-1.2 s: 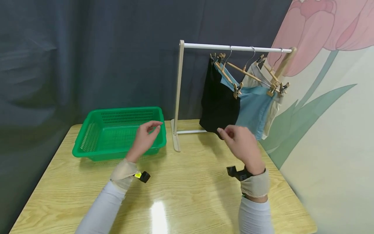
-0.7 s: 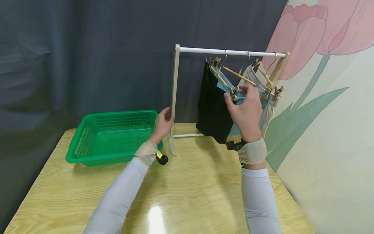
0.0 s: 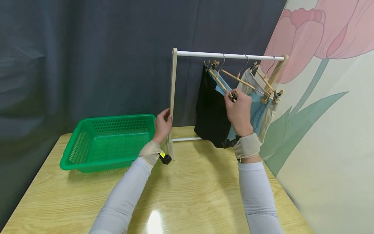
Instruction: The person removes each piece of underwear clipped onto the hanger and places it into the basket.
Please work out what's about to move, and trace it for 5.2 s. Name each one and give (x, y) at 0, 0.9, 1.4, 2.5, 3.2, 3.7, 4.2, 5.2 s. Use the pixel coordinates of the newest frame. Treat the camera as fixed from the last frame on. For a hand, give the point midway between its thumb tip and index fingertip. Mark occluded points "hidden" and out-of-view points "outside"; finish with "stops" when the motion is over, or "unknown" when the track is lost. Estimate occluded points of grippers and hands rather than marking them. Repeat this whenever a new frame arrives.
black underwear: (211, 112) (214, 117) (211, 144) (189, 166) (165, 163) (162, 163) (166, 161) (154, 172)
wooden clip hanger: (217, 80) (220, 86) (211, 113) (180, 136) (160, 138) (158, 137) (160, 136) (168, 138)
left hand: (175, 112) (175, 112) (173, 110) (178, 137) (157, 140) (156, 139) (157, 139) (165, 141)
right hand: (231, 94) (237, 102) (234, 131) (216, 141) (198, 128) (196, 134) (198, 133) (186, 133)

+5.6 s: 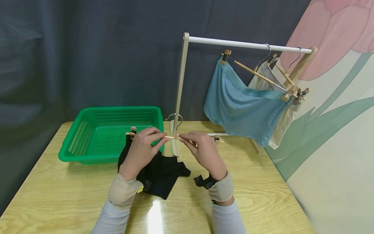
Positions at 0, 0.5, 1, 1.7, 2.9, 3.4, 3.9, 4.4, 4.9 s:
black underwear: (157, 174) (152, 170) (149, 171) (146, 171) (145, 172) (145, 173) (144, 177) (156, 187) (156, 187)
wooden clip hanger: (176, 137) (180, 136) (182, 135) (181, 134) (181, 135) (181, 135) (181, 135) (180, 136) (186, 136)
left hand: (173, 139) (153, 124) (149, 126) (148, 126) (147, 125) (146, 126) (144, 126) (143, 126) (153, 123)
right hand: (184, 138) (188, 136) (191, 135) (190, 135) (189, 135) (189, 135) (189, 136) (189, 136) (193, 137)

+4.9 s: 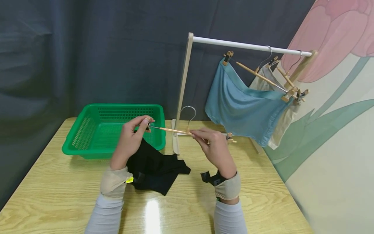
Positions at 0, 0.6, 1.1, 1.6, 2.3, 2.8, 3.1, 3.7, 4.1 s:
wooden clip hanger: (188, 133) (222, 122) (235, 96) (241, 72) (233, 71) (231, 72) (231, 72) (227, 72) (227, 72)
left hand: (156, 119) (177, 105) (183, 103) (185, 103) (185, 103) (186, 104) (186, 103) (183, 111) (158, 110)
right hand: (195, 134) (229, 125) (242, 97) (246, 73) (240, 76) (239, 78) (239, 78) (223, 91) (192, 126)

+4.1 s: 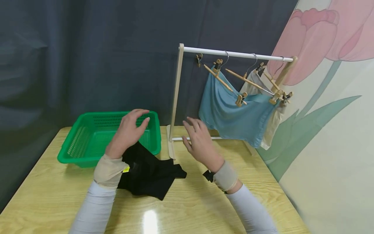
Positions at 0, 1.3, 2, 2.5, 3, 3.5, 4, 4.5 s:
black underwear: (148, 172) (143, 175) (144, 180) (146, 182) (146, 182) (141, 165) (127, 129) (122, 124)
left hand: (154, 116) (74, 141) stops
right hand: (187, 129) (153, 177) (155, 178) (155, 180) (161, 178) (160, 159) (145, 126) (134, 120)

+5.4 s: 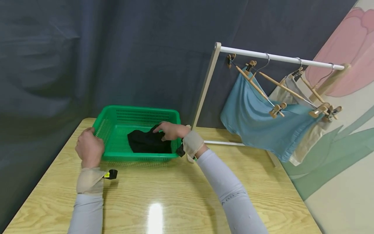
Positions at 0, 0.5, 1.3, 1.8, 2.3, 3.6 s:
left hand: (97, 132) (98, 133) (120, 127) (181, 130) (197, 116) (201, 116)
right hand: (161, 137) (162, 142) (191, 150) (256, 154) (299, 106) (295, 99)

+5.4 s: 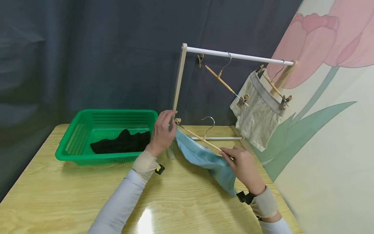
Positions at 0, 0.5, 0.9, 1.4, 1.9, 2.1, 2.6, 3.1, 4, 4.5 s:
light blue underwear: (207, 161) (188, 166) (176, 163) (162, 158) (161, 158) (161, 158) (159, 164) (154, 169) (156, 170) (158, 171)
wooden clip hanger: (204, 140) (181, 141) (169, 139) (157, 135) (154, 133) (154, 133) (155, 133) (156, 133) (167, 137) (168, 138)
left hand: (181, 116) (178, 141) (166, 141) (155, 137) (151, 136) (151, 136) (151, 136) (153, 136) (163, 141) (163, 135)
right hand: (224, 152) (207, 148) (200, 135) (196, 132) (195, 133) (195, 133) (195, 133) (195, 131) (173, 139) (175, 140)

